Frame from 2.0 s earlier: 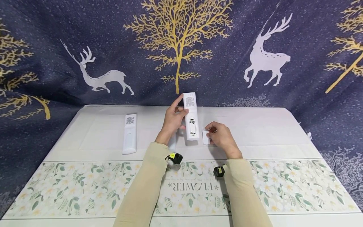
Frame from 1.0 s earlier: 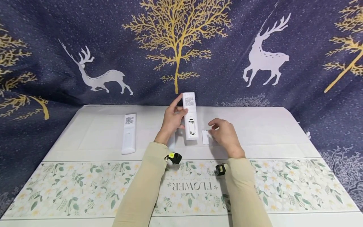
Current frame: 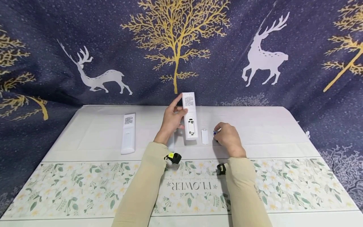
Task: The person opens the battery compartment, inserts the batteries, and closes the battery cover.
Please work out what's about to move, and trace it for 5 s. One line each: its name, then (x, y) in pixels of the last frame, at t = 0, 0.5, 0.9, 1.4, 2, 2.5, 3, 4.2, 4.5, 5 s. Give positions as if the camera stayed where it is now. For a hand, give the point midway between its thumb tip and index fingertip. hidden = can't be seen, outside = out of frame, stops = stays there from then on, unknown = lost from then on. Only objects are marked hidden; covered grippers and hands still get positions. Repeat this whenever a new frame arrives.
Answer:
blue battery: (215, 134) (214, 134) (213, 128) (208, 124) (200, 123) (196, 124) (193, 126) stops
right hand: (217, 135) (215, 137) (211, 130) (208, 121) (200, 120) (196, 121) (193, 122) (196, 112) stops

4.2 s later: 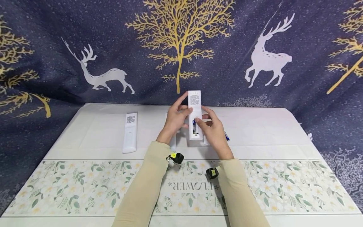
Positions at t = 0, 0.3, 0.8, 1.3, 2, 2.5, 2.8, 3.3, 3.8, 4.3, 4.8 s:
right hand: (198, 112) (198, 112) (199, 112) (198, 114) (199, 114) (199, 114) (201, 114) (206, 114) (214, 116) (224, 118) (226, 128)

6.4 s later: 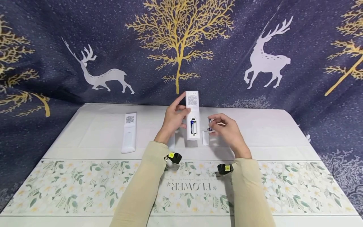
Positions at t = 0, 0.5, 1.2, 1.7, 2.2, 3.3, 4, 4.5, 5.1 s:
blue battery: (210, 125) (202, 126) (197, 128) (195, 129) (193, 128) (193, 124) stops
right hand: (210, 122) (201, 122) (197, 127) (195, 130) (193, 133) (194, 118) (195, 117) (195, 117) (203, 115)

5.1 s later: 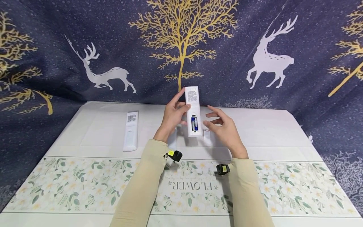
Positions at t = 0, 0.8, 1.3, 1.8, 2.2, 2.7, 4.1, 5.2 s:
white battery cover: (207, 137) (207, 137) (208, 137) (207, 138) (207, 138) (206, 135) (197, 124) (195, 124)
right hand: (205, 114) (208, 128) (207, 136) (206, 136) (206, 135) (206, 132) (198, 120) (198, 115)

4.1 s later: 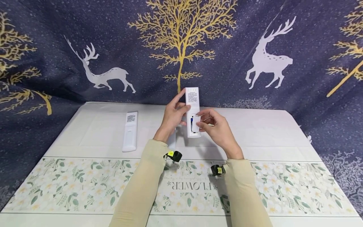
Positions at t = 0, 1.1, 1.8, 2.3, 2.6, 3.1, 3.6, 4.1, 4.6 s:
white remote control: (193, 112) (193, 111) (196, 112) (197, 112) (197, 113) (197, 114) (200, 114) (206, 120) (209, 127)
white battery cover: (196, 124) (194, 124) (196, 125) (197, 125) (197, 125) (197, 126) (200, 127) (205, 132) (208, 138)
left hand: (186, 96) (187, 95) (191, 96) (191, 97) (191, 97) (191, 97) (194, 99) (201, 105) (205, 113)
right hand: (197, 120) (197, 115) (200, 110) (200, 110) (201, 110) (201, 110) (205, 111) (210, 114) (214, 118)

